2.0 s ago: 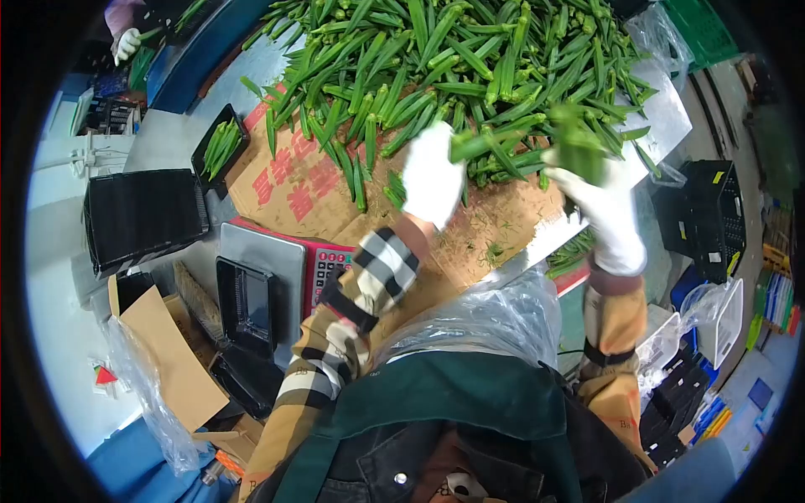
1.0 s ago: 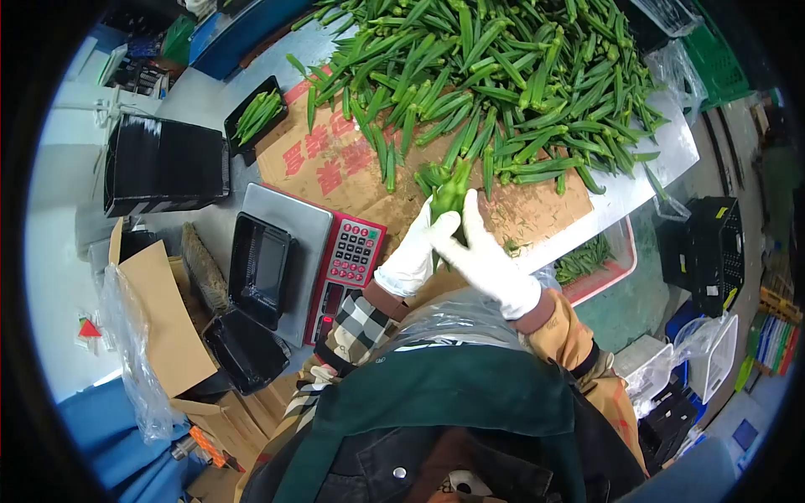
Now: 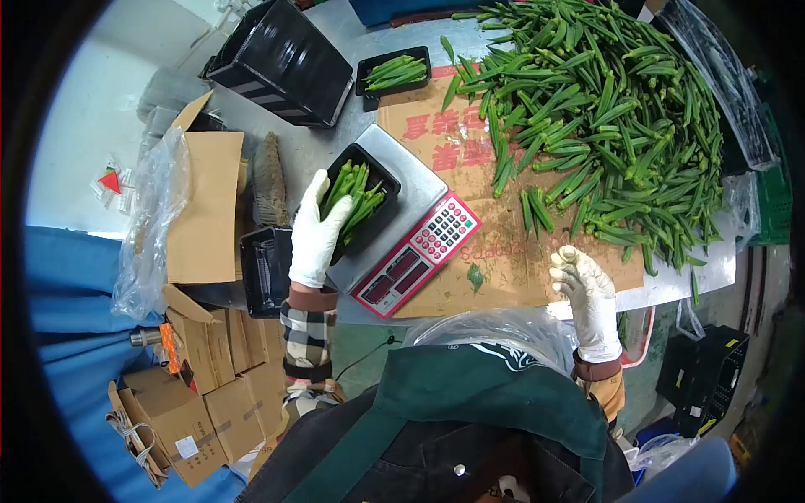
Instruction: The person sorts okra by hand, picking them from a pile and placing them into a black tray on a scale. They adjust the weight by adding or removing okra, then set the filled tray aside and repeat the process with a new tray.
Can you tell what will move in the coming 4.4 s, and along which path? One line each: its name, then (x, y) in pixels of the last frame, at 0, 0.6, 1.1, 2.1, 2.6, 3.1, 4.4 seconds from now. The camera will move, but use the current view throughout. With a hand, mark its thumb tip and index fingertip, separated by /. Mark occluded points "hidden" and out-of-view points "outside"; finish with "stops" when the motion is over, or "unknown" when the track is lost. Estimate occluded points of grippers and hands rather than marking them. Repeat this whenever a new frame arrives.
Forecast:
green okra pod: hidden hidden hidden hidden hidden (337, 191) (384, 195)
left hand: (346, 201)/(323, 175) (496, 284)/(496, 265) (489, 281)/(483, 254) (274, 215)/(266, 199) (299, 220)/(285, 212) (331, 206)/(333, 187) (364, 207)/(394, 202)
right hand: (581, 261)/(566, 250) (555, 252)/(556, 242) (531, 232)/(535, 221) (497, 279)/(496, 259) (497, 281)/(496, 260) (497, 282)/(497, 264) (539, 226)/(548, 216)

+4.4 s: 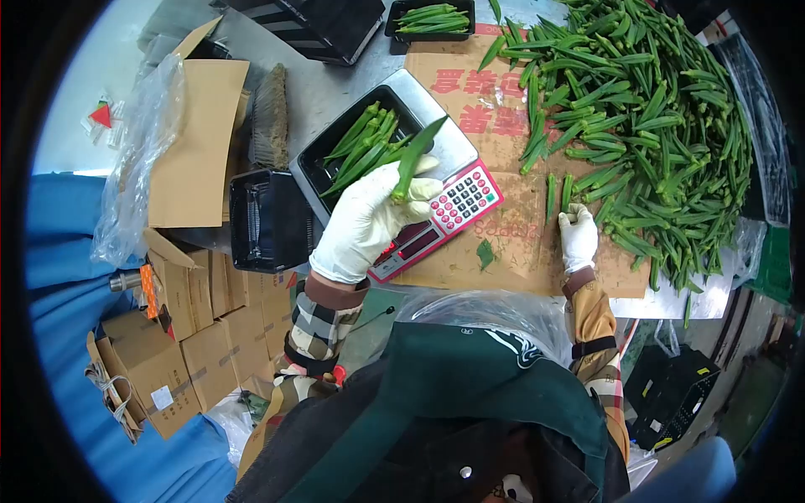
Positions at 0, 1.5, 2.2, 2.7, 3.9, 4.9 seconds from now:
black plastic tray: (360, 147) (360, 147) (360, 147) (390, 103) (459, 8) (459, 8)
black plastic tray: (269, 220) (269, 220) (269, 220) (269, 220) (287, 221) (354, 148)
bunch of green okra: (364, 147) (364, 147) (364, 147) (390, 104) (459, 8) (459, 8)
green okra pod: (416, 156) (337, 131) hidden hidden hidden hidden
left hand: (391, 166)/(425, 165) (359, 124)/(347, 106) (289, 180)/(285, 170) (355, 152)/(357, 143) (270, 183)/(260, 180) (534, 113)/(532, 81)
right hand: (560, 215)/(571, 206) (495, 267)/(495, 237) (498, 281)/(500, 257) (503, 277)/(503, 255) (517, 264)/(523, 245) (671, 221)/(687, 220)

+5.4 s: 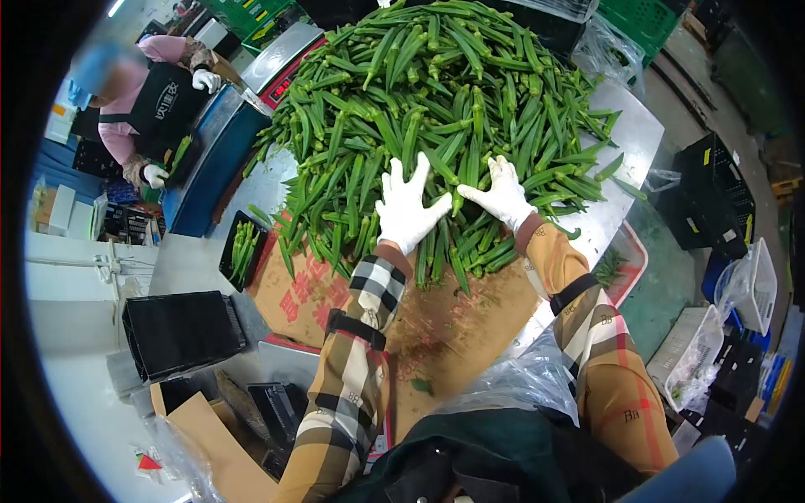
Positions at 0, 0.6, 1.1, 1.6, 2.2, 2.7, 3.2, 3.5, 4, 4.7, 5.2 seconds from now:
bunch of green okra: hidden hidden hidden (435, 311) (403, 327) (417, 339) (320, 317) (417, 312) (418, 319) (368, 316) (391, 339)
small bunch of okra pods: hidden hidden hidden hidden hidden hidden hidden (482, 326) (519, 334) (478, 341) (507, 343)
green okra pod: hidden hidden (515, 322) (521, 320) (507, 331) (479, 340) (603, 306) hidden hidden hidden hidden
left hand: (450, 203)/(421, 156) (453, 349)/(424, 316) (427, 356)/(426, 346) (429, 328)/(422, 317) (393, 321)/(408, 297) (411, 336)/(424, 318) (339, 317)/(338, 313) (419, 318)/(408, 309) (433, 331)/(432, 323) (375, 322)/(358, 323) (387, 328)/(396, 322)
right hand: (459, 191)/(493, 159) (448, 312)/(448, 292) (557, 302)/(563, 288) (508, 316)/(512, 304) (510, 306)/(506, 297) (463, 350)/(458, 338) (591, 313)/(596, 297) (495, 334)/(486, 319) (518, 343)/(516, 326) (472, 351)/(480, 329) (510, 314)/(493, 322)

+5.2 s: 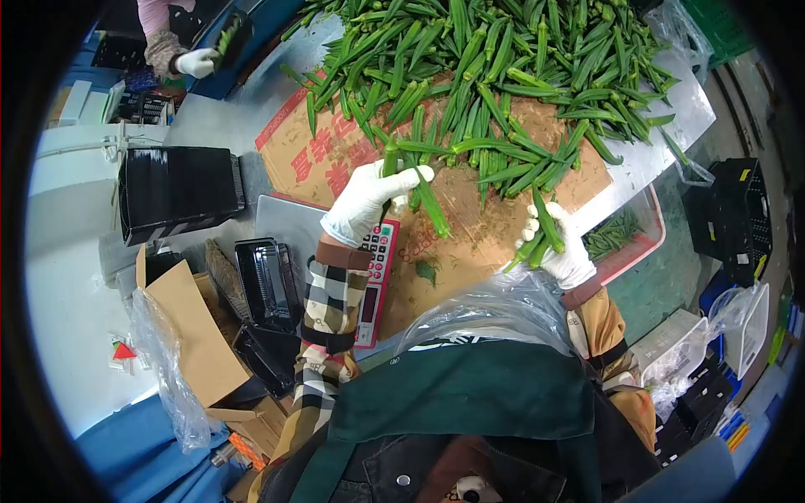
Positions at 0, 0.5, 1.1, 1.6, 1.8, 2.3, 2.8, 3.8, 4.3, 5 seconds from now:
bunch of green okra: (418, 189) (531, 173) (421, 154) (463, 185) (470, 195) (441, 181) (401, 140) (422, 169) (419, 161) (364, 226)
small bunch of okra pods: (538, 235) (665, 249) hidden hidden hidden hidden hidden hidden hidden hidden
small bunch of okra pods: hidden hidden (549, 185) (560, 211) (552, 207) (568, 206) (539, 172) (488, 241) (585, 237) (690, 258)
left hand: (417, 172)/(427, 172) (535, 191)/(536, 180) (437, 148)/(437, 137) (477, 185)/(485, 161) (486, 192)/(495, 171) (454, 194)/(442, 180) (413, 152)/(400, 138) (428, 187)/(422, 170) (431, 183)/(415, 168) (383, 220)/(376, 205)
right hand: (548, 203)/(528, 207) (689, 224)/(683, 211) (542, 169)/(569, 156) (570, 198)/(547, 186) (558, 191)/(536, 181) (559, 192)/(555, 188) (530, 185)/(538, 162) (498, 252)/(511, 231) (570, 243)/(575, 220) (693, 240)/(682, 237)

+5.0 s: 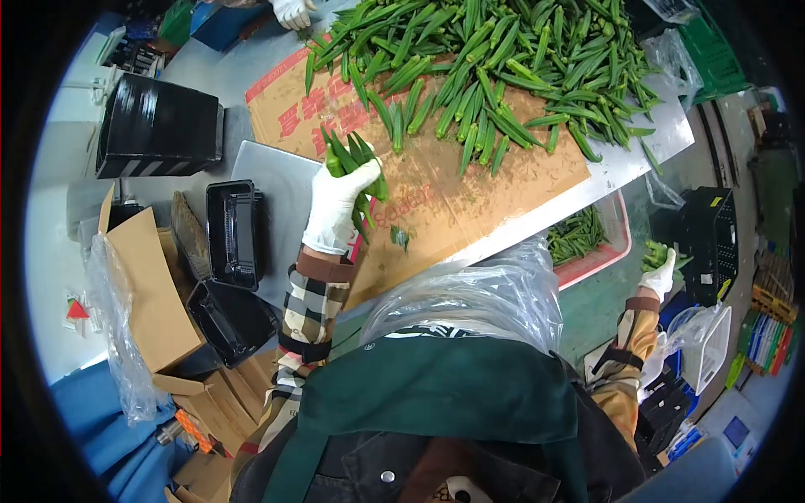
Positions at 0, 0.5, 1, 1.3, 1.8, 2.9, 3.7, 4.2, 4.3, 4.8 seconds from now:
bunch of green okra: (355, 170) (418, 206) (267, 222) (215, 247) (263, 206) stops
green okra pod: hidden hidden hidden hidden hidden hidden hidden (480, 143) (482, 143) (420, 144)
left hand: (377, 164)/(370, 151) (348, 164)/(407, 159) (191, 207)/(231, 180) (168, 222)/(202, 208) (184, 204)/(203, 186) (273, 255)/(258, 240) (252, 268)/(248, 263) (229, 272)/(231, 265) stops
right hand: (663, 241)/(653, 237) (450, 178)/(425, 178) (266, 182)/(253, 190) (201, 216)/(212, 220) (381, 158)/(371, 165) (481, 163)/(489, 166) (342, 184)/(339, 153) (483, 161)/(497, 151) (487, 158)/(497, 151) (439, 154)/(425, 152)

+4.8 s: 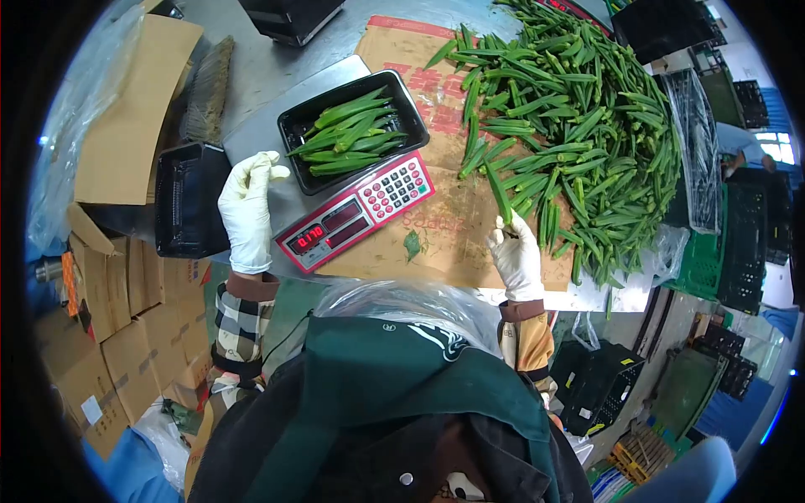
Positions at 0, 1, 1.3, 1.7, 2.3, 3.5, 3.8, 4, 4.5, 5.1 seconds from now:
black plastic tray: (353, 131) (369, 122) (416, 40) (414, 1) stops
black plastic tray: (192, 200) (192, 200) (192, 200) (192, 200) (202, 193) (309, 134) stops
bunch of green okra: (347, 133) (361, 130) (407, 44) (411, 1) stops
green okra pod: (498, 194) (412, 108) (452, 28) outside stops
small bunch of okra pods: hidden hidden hidden hidden hidden hidden (487, 154) (483, 153) (510, 157) (508, 155)
small bunch of okra pods: hidden hidden hidden hidden hidden hidden (536, 216) (539, 216) (558, 225) (554, 219)
left hand: (264, 163)/(271, 156) (319, 151)/(327, 153) (370, 53)/(374, 64) (409, 11)/(401, 17) (202, 177)/(201, 169) (434, 155)/(439, 141) (480, 168)/(482, 147) (482, 166)/(482, 153) (496, 180)/(496, 167) (501, 164)/(502, 146)
right hand: (514, 215)/(502, 204) (469, 226)/(462, 225) (468, 227)/(462, 227) (468, 228)/(462, 228) (465, 227)/(458, 226) (516, 235)/(519, 231) (522, 215)/(538, 211) (525, 222)/(538, 218) (548, 229)/(556, 229) (552, 224)/(562, 227)

